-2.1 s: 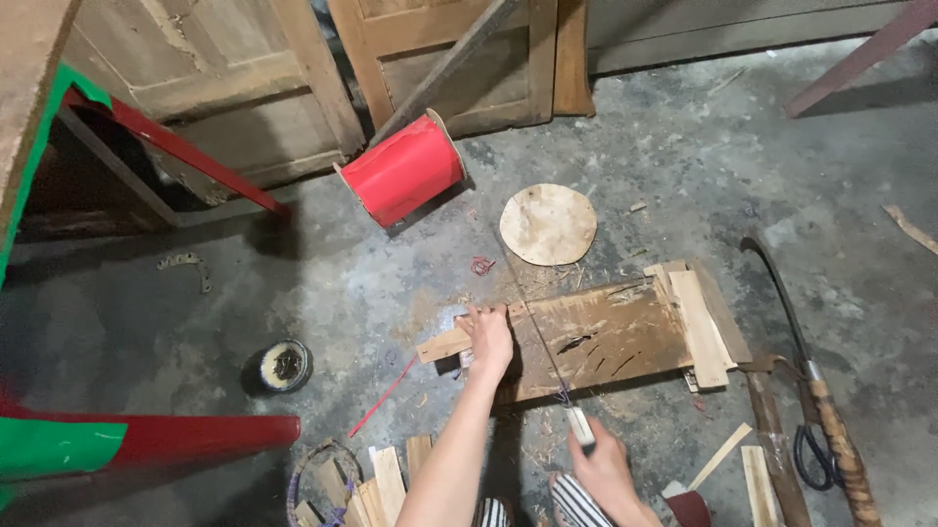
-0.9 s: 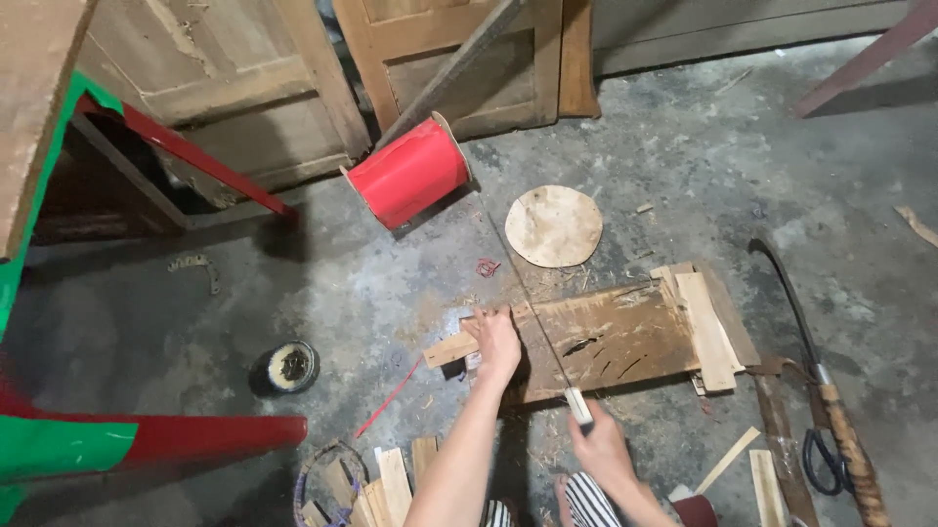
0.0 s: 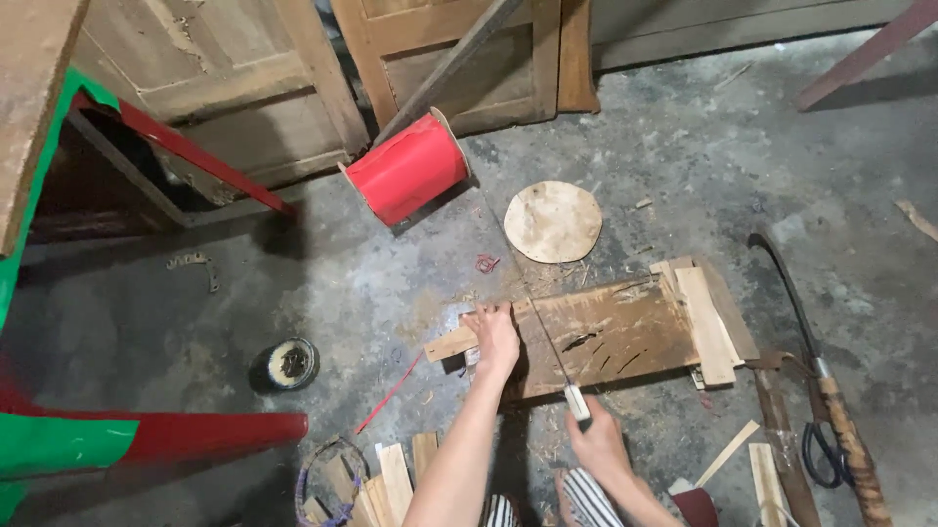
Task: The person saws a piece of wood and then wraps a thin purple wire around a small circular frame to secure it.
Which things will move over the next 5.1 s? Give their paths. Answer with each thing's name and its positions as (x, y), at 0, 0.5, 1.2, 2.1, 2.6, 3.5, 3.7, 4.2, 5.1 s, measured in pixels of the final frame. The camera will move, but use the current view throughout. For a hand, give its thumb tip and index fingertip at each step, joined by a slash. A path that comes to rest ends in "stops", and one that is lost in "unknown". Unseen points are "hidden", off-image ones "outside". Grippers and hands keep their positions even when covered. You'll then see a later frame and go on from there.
hand saw with white and black handle: (541, 326) (546, 335) (542, 328) (549, 333) (559, 352) (576, 389) (549, 331) (555, 342) (574, 384)
right hand: (574, 420)/(577, 408) (577, 430)/(579, 419) (578, 426)/(580, 419) (581, 430)/(584, 416) (587, 444)/(590, 436) (603, 486)/(612, 472) (583, 427)/(586, 418) (588, 436)/(590, 429) (602, 483)/(608, 463)

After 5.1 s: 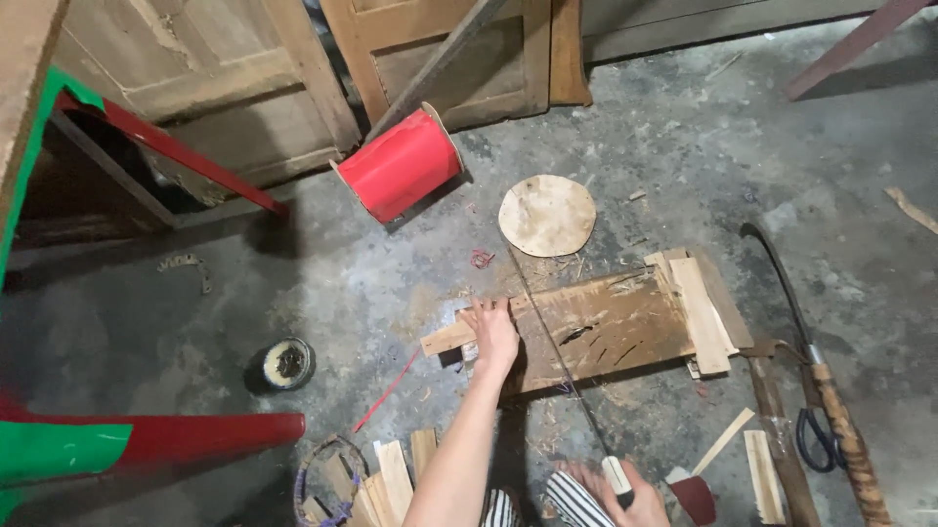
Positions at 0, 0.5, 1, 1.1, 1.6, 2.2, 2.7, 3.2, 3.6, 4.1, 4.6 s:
hand saw with white and black handle: (570, 381) (554, 349) (552, 346) (538, 313) (541, 316) (540, 315) (541, 318) (539, 315) (565, 366) (571, 375) (572, 383)
right hand: (600, 478)/(605, 459) (582, 432)/(585, 421) (579, 439)/(584, 425) (567, 413)/(570, 402) (571, 415)/(572, 410) (573, 411)/(572, 405) (573, 413)/(574, 402) (571, 413)/(574, 402) (596, 461)/(600, 442) (604, 474)/(607, 458) (600, 482)/(606, 464)

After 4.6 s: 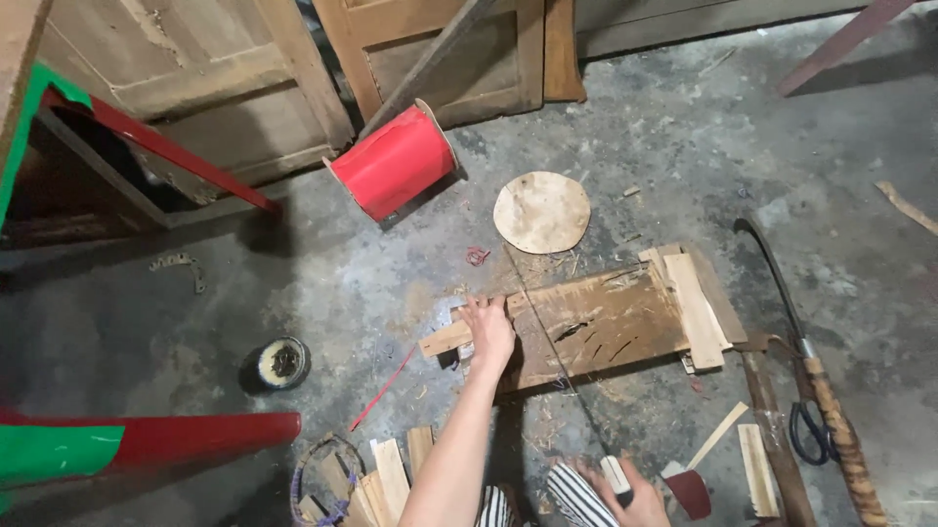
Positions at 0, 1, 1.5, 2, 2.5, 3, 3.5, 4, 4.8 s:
hand saw with white and black handle: (567, 379) (560, 356) (560, 360) (550, 344) (538, 322) (604, 357) (598, 324) (606, 332) (606, 332)
flat wooden strip: (467, 331) (480, 324) (477, 326) (477, 333) (478, 334) (484, 335) (565, 495) hidden hidden
left hand: (499, 321)/(502, 297) (503, 321)/(494, 292) (502, 319)/(501, 300) (499, 303)/(500, 299) (503, 321)/(504, 301) (506, 320)/(505, 302) (537, 345)/(541, 323) (578, 399)/(584, 388) (575, 370)/(569, 388)
right hand: (596, 477)/(602, 459) (593, 453)/(597, 442) (591, 457)/(596, 448) (579, 434)/(581, 425) (574, 415)/(574, 405) (624, 469)/(638, 445) (618, 421)/(645, 387) (614, 384)/(633, 437) (590, 353)/(595, 406)

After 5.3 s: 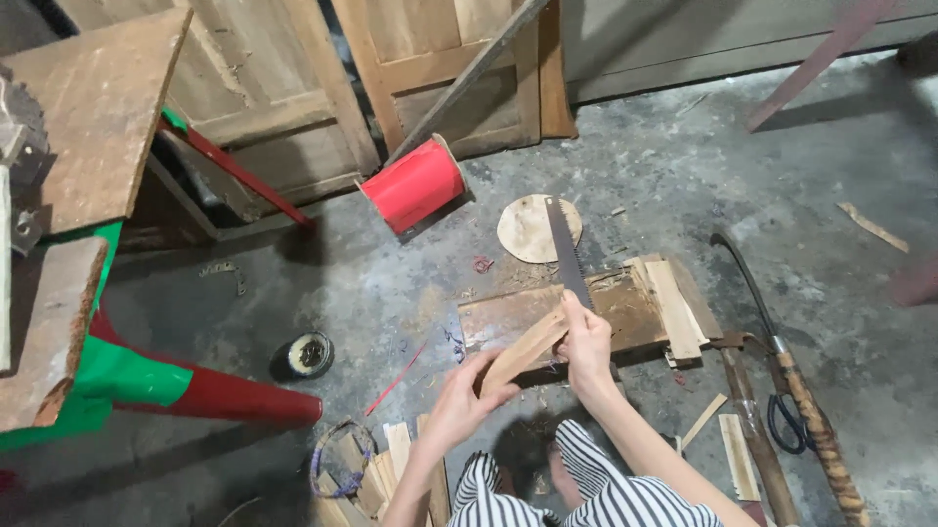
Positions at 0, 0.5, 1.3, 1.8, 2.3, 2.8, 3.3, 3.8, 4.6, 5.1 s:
flat wooden strip: (525, 353) (345, 467) (323, 519) outside outside stops
small hoop wrapped with purple wire: (343, 460) (343, 460) (343, 460) (343, 460) (343, 460) (338, 457) (363, 395) (494, 327) (454, 314) (450, 318)
left hand: (514, 390)/(503, 354) (414, 477)/(388, 459) outside/(356, 513) outside (408, 496)/(382, 492) (357, 489)/(345, 467) (361, 421)/(357, 404) (462, 352)/(468, 327) (492, 342)/(480, 308) (490, 348)/(482, 318)
right hand: (571, 300)/(562, 321) (523, 337)/(529, 357) (525, 342)/(528, 363) (523, 345)/(527, 365) (525, 345)/(528, 365) (525, 346)/(528, 365) (522, 349)/(525, 368) (526, 338)/(516, 334) (511, 349)/(504, 322) (519, 326)/(519, 321)

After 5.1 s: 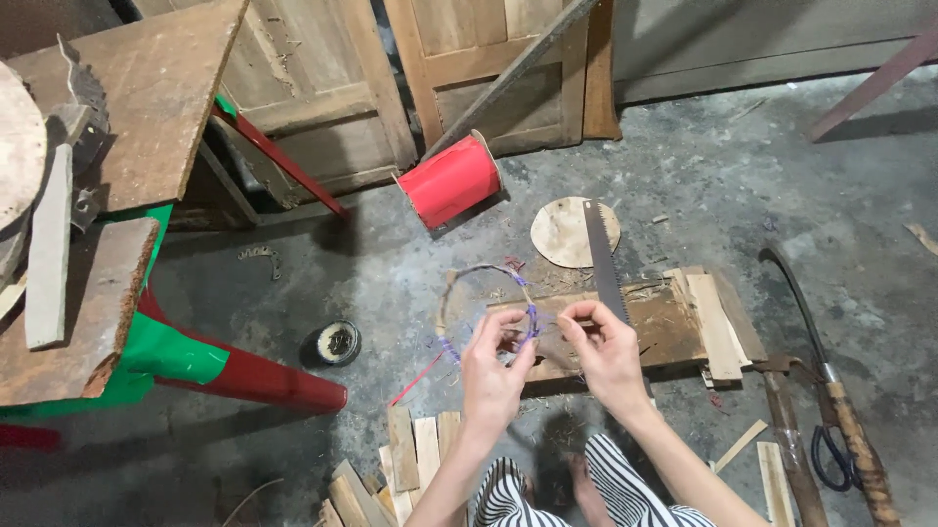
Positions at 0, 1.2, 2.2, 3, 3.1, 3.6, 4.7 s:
small hoop wrapped with purple wire: (487, 315) (523, 328) (541, 256) (539, 279) (542, 284) (549, 297) (532, 276)
left hand: (531, 348)/(525, 317) (524, 321)/(521, 301) (528, 255)/(528, 242) (531, 271)/(532, 250) (530, 266)/(532, 252) (532, 265)/(535, 258) (514, 260)/(522, 262)
right hand: (561, 328)/(561, 323) (542, 299)/(539, 290) (551, 226)/(547, 223) (548, 230)/(543, 230) stops

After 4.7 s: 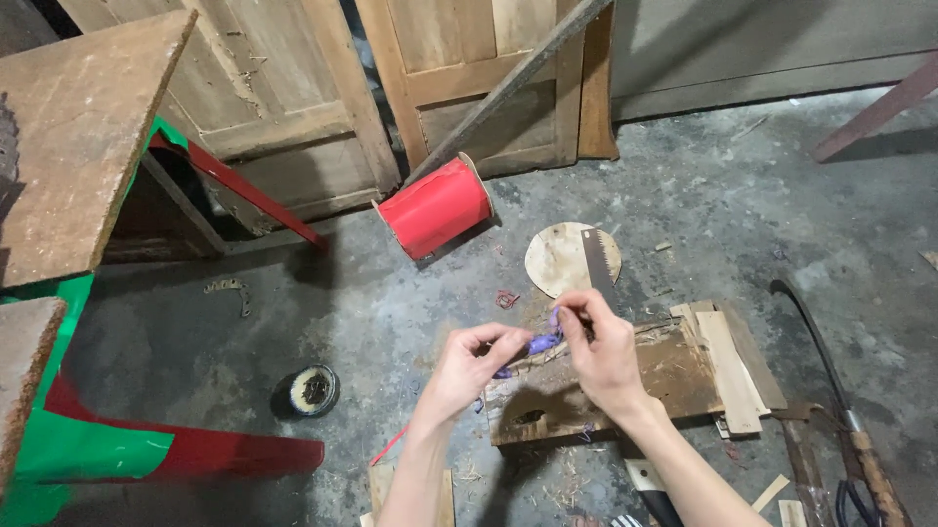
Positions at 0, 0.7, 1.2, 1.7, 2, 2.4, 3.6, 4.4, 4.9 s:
small hoop wrapped with purple wire: (539, 359) (551, 363) (553, 371) (557, 374) (558, 384) (560, 396) (538, 383) (536, 391) (563, 350)
left hand: (518, 338)/(527, 338) (527, 339)/(533, 338) (532, 343)/(534, 338) (549, 351)/(553, 332) (549, 351)/(555, 333) (539, 348)/(545, 332) (523, 331)/(524, 333) (512, 327)/(512, 319) (542, 361)/(532, 325)
right hand: (564, 309)/(556, 308) (572, 313)/(559, 313) (573, 314)/(569, 313) (574, 312)/(570, 308) (578, 310)/(576, 309) (569, 318)/(564, 315) (557, 350)/(538, 348) (553, 365)/(543, 350) (559, 342)/(544, 338)

